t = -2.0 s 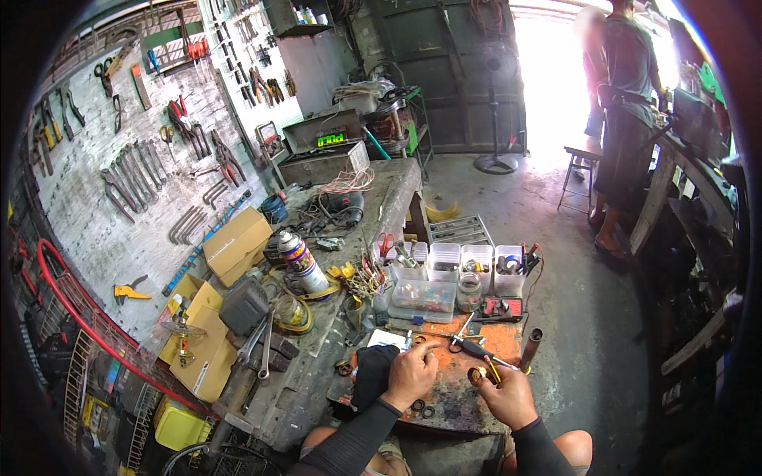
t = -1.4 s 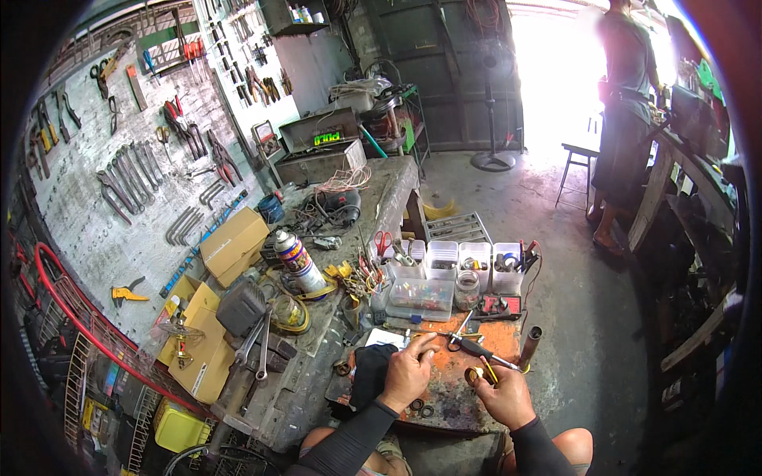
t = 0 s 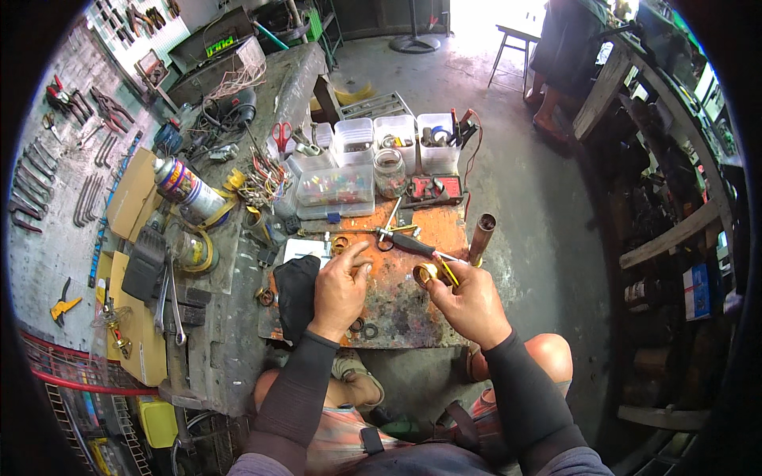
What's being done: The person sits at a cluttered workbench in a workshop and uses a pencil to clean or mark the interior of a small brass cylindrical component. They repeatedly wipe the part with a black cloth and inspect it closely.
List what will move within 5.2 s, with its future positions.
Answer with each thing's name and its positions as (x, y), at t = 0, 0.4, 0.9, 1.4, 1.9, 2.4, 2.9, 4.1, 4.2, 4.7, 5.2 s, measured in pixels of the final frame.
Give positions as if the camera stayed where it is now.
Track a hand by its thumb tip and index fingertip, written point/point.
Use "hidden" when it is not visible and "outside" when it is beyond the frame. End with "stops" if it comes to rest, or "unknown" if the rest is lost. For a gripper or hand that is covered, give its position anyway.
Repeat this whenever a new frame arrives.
left hand: (367, 268)/(362, 243) (370, 271)/(370, 247) (357, 276)/(354, 254) (371, 269)/(369, 253) (360, 266)/(363, 247) (381, 275)/(372, 247) (370, 282)/(361, 254) (356, 282)/(367, 257) (354, 279)/(362, 253) (347, 280)/(342, 258) (280, 279)/(278, 267)

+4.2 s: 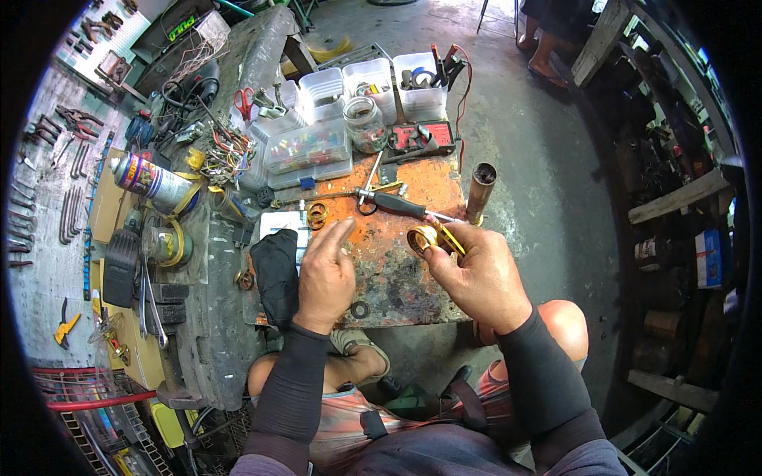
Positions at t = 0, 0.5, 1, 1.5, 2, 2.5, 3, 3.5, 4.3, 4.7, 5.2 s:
small brass cylindrical part: (421, 239) (422, 238) (423, 241) (424, 265) (432, 259) (417, 278) (396, 293) (385, 289) (383, 285) (381, 284) (376, 283)
yellow and black pencil: (454, 242) (453, 238) (458, 240) (435, 265) (448, 260) (456, 268) (430, 265) (419, 263) (420, 262) (417, 264) (407, 261)
black cloth: (276, 275) (276, 275) (268, 278) (197, 274) (254, 251) (275, 267) stops
left hand: (338, 250)/(344, 220) (330, 252)/(321, 228) (256, 260)/(253, 247) (193, 269)/(183, 261) (249, 251)/(244, 238) (363, 306)/(355, 258) (407, 322)/(393, 270) (401, 311)/(383, 270) (400, 311)/(379, 262) (401, 306)/(380, 261) (395, 302)/(376, 261)
right hand: (432, 251)/(431, 224) (432, 249)/(431, 238) (435, 250)/(435, 237) (430, 280)/(433, 265) (440, 278)/(442, 264) (430, 292)/(415, 286) (413, 288)/(396, 290) (400, 276)/(402, 305) (399, 275)/(399, 300) (398, 278)/(384, 290) (388, 278)/(379, 284)

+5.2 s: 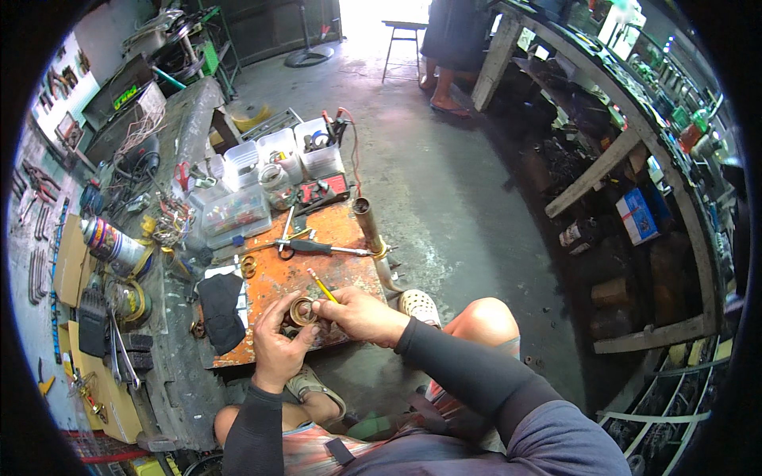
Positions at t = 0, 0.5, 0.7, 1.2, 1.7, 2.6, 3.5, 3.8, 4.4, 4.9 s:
small brass cylindrical part: (302, 312) (301, 312) (300, 312) (300, 312) (302, 312) (304, 307) (305, 309) (283, 304) (288, 304) (291, 308)
yellow and black pencil: (325, 290) (322, 293) (320, 293) (320, 294) (320, 293) (342, 286) (340, 288) (356, 288) (353, 311) (358, 299)
left hand: (320, 324)/(299, 293) (318, 324)/(296, 294) (318, 324)/(296, 295) (317, 324)/(294, 294) (319, 324)/(295, 294) (315, 319)/(299, 292) (316, 320)/(297, 289) (295, 310)/(280, 284) (305, 315)/(281, 288) (306, 321)/(283, 293)
right hand: (311, 306)/(307, 314) (310, 307)/(310, 318) (307, 306)/(309, 318) (308, 306)/(309, 317) (309, 305)/(312, 318) (317, 302)/(305, 296) (321, 293)/(312, 293) (333, 280)/(325, 279) (322, 309)/(315, 299) (325, 307)/(317, 292)

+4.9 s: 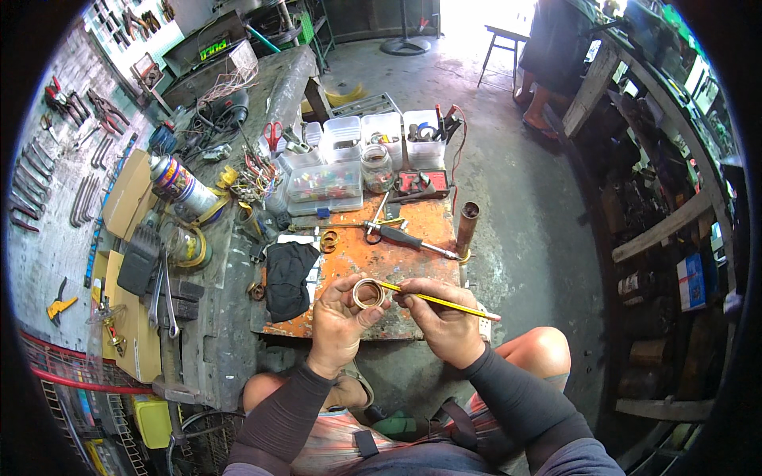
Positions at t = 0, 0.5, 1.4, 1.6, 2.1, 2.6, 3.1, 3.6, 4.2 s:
small brass cylindrical part: (368, 294) (382, 307) (383, 311) (384, 314) (374, 301) (370, 299) (370, 301) (364, 297) (364, 298)
left hand: (380, 311)/(363, 277) (386, 327)/(382, 287) (384, 332)/(389, 293) (382, 334)/(388, 292) (382, 325)/(376, 284) (379, 324)/(371, 281) (379, 324)/(368, 282) (375, 318)/(359, 278) (371, 318)/(364, 281)
right hand: (405, 301)/(401, 285) (411, 297)/(403, 287) (409, 306)/(402, 301) (410, 309)/(403, 304) (416, 298)/(415, 289) (414, 298)/(413, 288) (412, 303)/(410, 294) (404, 311)/(404, 298) (401, 309)/(395, 293)

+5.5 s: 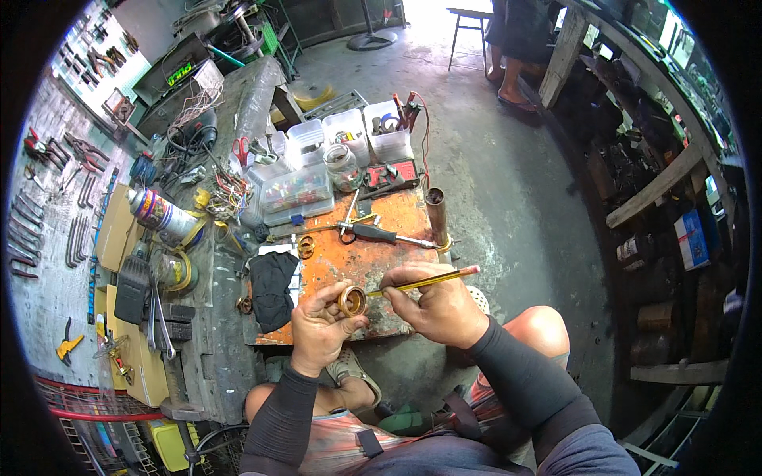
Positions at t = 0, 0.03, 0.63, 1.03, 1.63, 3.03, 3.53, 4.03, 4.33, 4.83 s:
small brass cylindrical part: (351, 301) (350, 300) (342, 294) (341, 296) (342, 299) (347, 303) (338, 292) (353, 296) (364, 302) (381, 272)
yellow and black pencil: (421, 282) (423, 283) (410, 319) (419, 300) (422, 284) (409, 305) (439, 280) (400, 270) (397, 275) (426, 254)
black cloth: (273, 289) (273, 289) (273, 289) (273, 289) (273, 289) (273, 289) (273, 289) (273, 289) (273, 289) (253, 268)
left hand: (365, 321)/(349, 280) (364, 321)/(348, 280) (354, 312)/(336, 276) (352, 317)/(334, 275) (354, 324)/(332, 280) (359, 324)/(342, 283) (344, 307)/(336, 277) (362, 321)/(352, 276) (371, 327)/(363, 280) (246, 278)/(238, 273)
right hand: (390, 296)/(387, 287) (390, 295)/(387, 286) (379, 307)/(372, 295) (386, 301)/(376, 292) (386, 296)/(380, 293) (377, 306)/(369, 290) (404, 272)/(396, 262) (374, 293)/(356, 285) (370, 298)/(355, 296) (391, 277)/(370, 260)

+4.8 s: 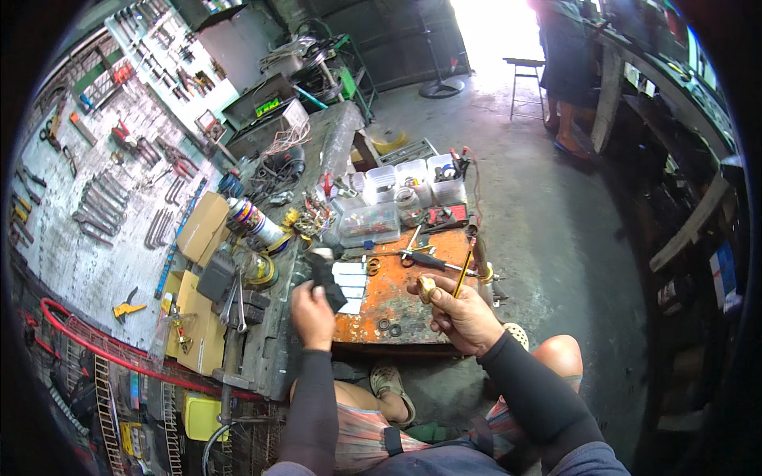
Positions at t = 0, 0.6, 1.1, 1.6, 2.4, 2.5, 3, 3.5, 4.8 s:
small brass cylindrical part: (425, 288) (377, 361) (376, 364) (375, 366) (374, 375) (374, 374) (372, 371) hidden (374, 348)
yellow and black pencil: (461, 277) (391, 346) (381, 358) (378, 359) (381, 374) (385, 374) (373, 360) (369, 350) (404, 332)
black cloth: (325, 280) (363, 355) (362, 360) (361, 367) (371, 385) (370, 385) (359, 370) (355, 355) (360, 367)
left hand: (318, 287)/(312, 283) (368, 362)/(357, 350) (368, 369)/(357, 356) (365, 365)/(360, 355) (364, 372)/(369, 361) (367, 375)/(366, 364) (358, 370)/(354, 355) (355, 365)/(347, 348) (361, 362)/(357, 348)
right hand: (431, 291)/(419, 280) (369, 372)/(364, 359) (366, 377)/(373, 369) (370, 381)/(373, 358) (377, 390)/(364, 359) (376, 392)/(361, 360) (367, 381)/(368, 366) (364, 375)/(367, 357) (379, 355)/(368, 335)

